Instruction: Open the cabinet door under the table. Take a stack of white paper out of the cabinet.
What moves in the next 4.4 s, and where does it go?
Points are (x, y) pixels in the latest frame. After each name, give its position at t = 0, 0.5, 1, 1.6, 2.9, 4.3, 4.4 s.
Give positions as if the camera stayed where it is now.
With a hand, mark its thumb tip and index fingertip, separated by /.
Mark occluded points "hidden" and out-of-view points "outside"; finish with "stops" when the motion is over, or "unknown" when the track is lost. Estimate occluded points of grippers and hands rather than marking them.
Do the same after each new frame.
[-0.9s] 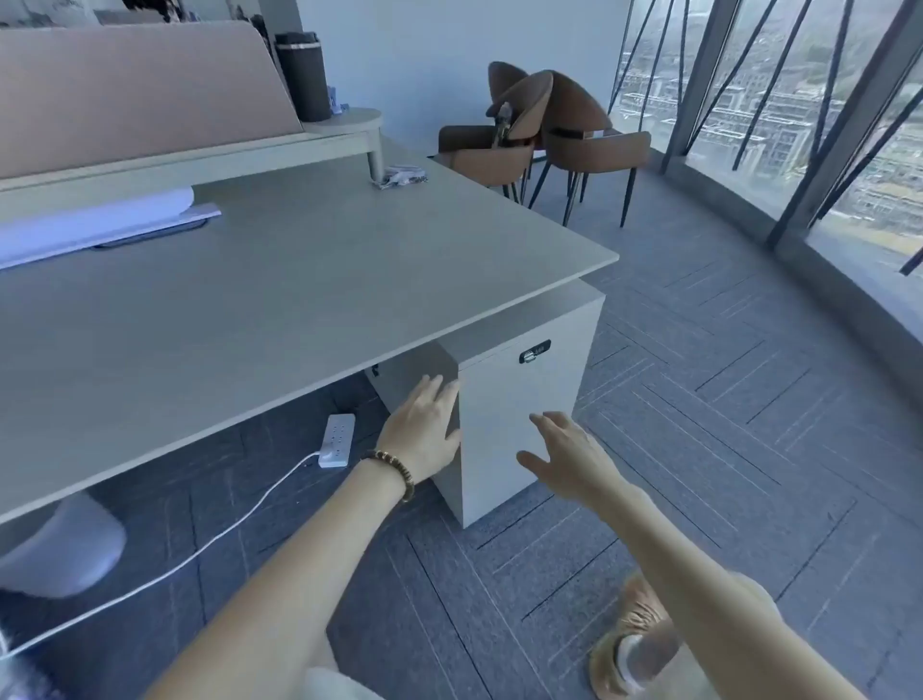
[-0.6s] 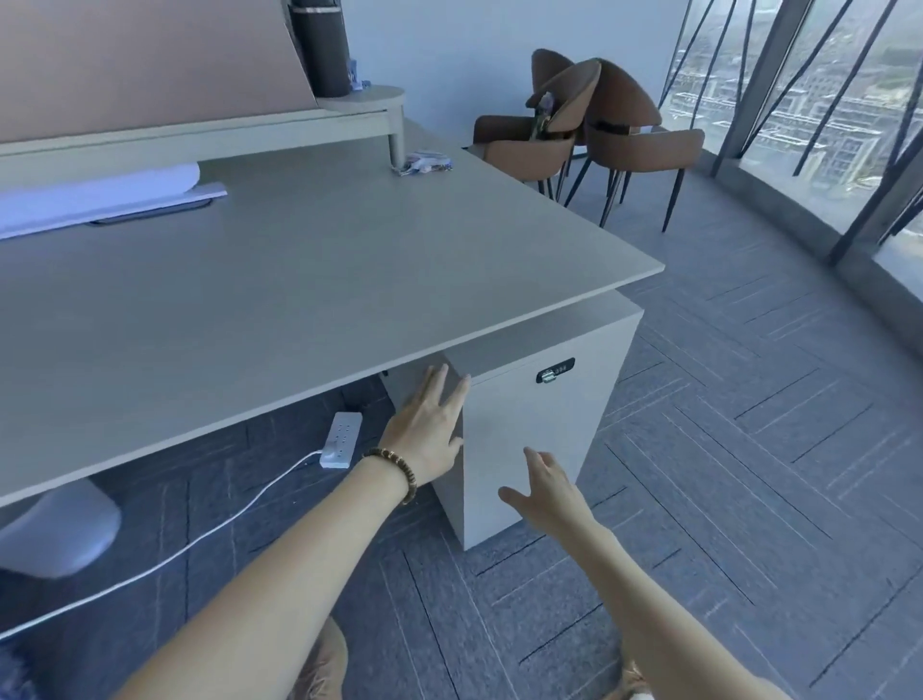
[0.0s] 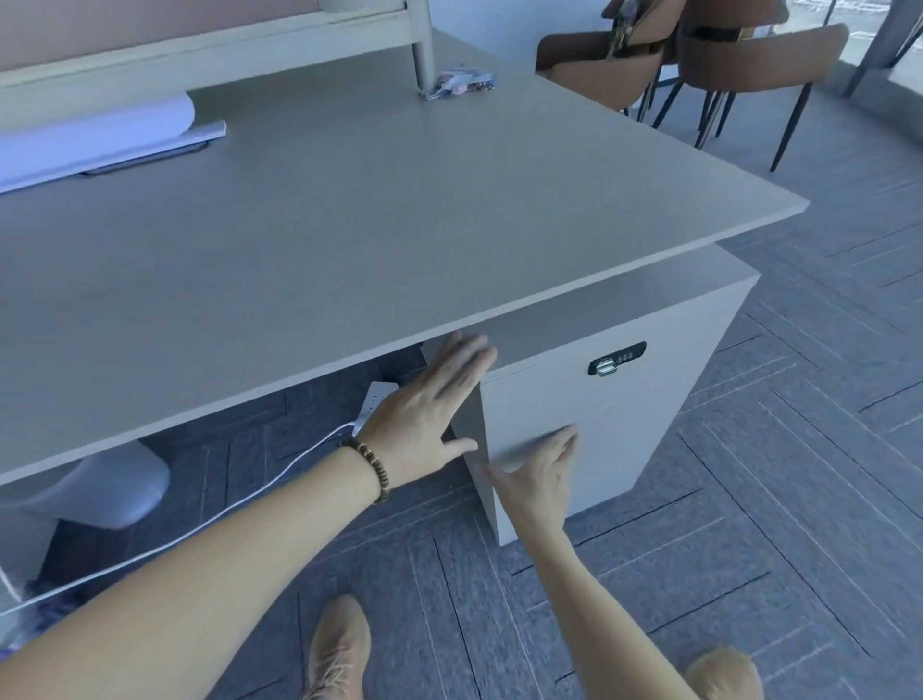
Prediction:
grey cabinet door: (580, 462) (593, 454) (625, 483) (672, 517) (770, 510) stops
stack of white paper: hidden hidden (531, 459) (531, 459) (531, 459) (556, 485) (556, 492)
left hand: (480, 445)/(486, 345) (485, 448)/(484, 344) (499, 467)/(481, 345) (528, 485)/(489, 356) (567, 528)/(548, 485) (544, 538)/(515, 543) (539, 536)/(514, 553)
right hand: (475, 463)/(576, 431) (477, 456)/(579, 430) (555, 556)/(589, 495) (685, 604)/(711, 549) (660, 520)/(679, 500) (610, 531)/(606, 519) (605, 537)/(602, 521)

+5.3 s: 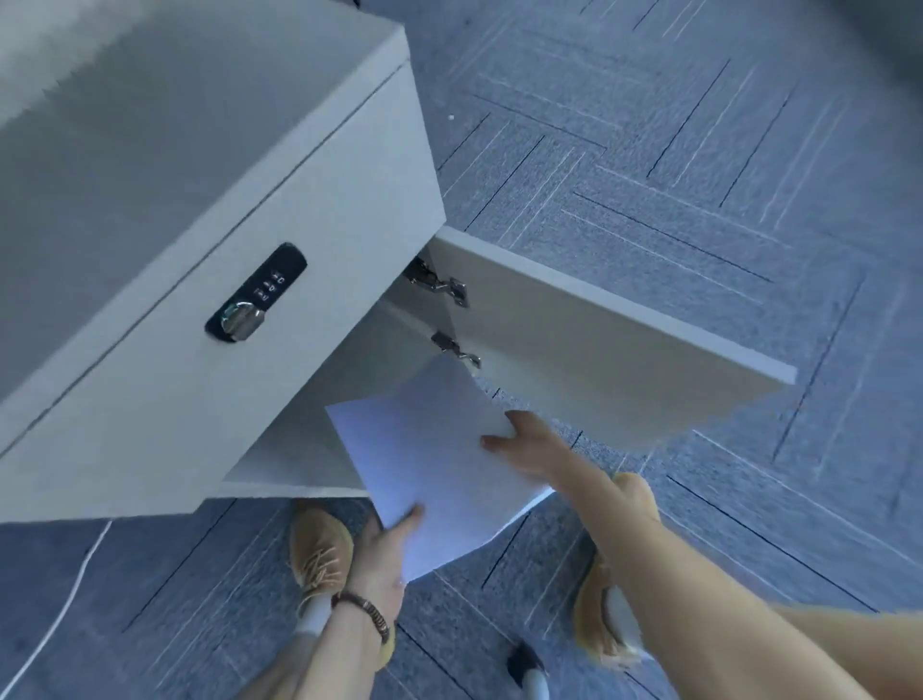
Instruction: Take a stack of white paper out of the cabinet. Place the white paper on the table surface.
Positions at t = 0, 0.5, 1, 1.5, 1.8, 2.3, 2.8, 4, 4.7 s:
stack of white paper: (433, 462) outside hidden hidden hidden hidden hidden outside outside
left hand: (425, 509)/(421, 490) outside unknown
right hand: (483, 439)/(487, 432) outside/(740, 687) unknown

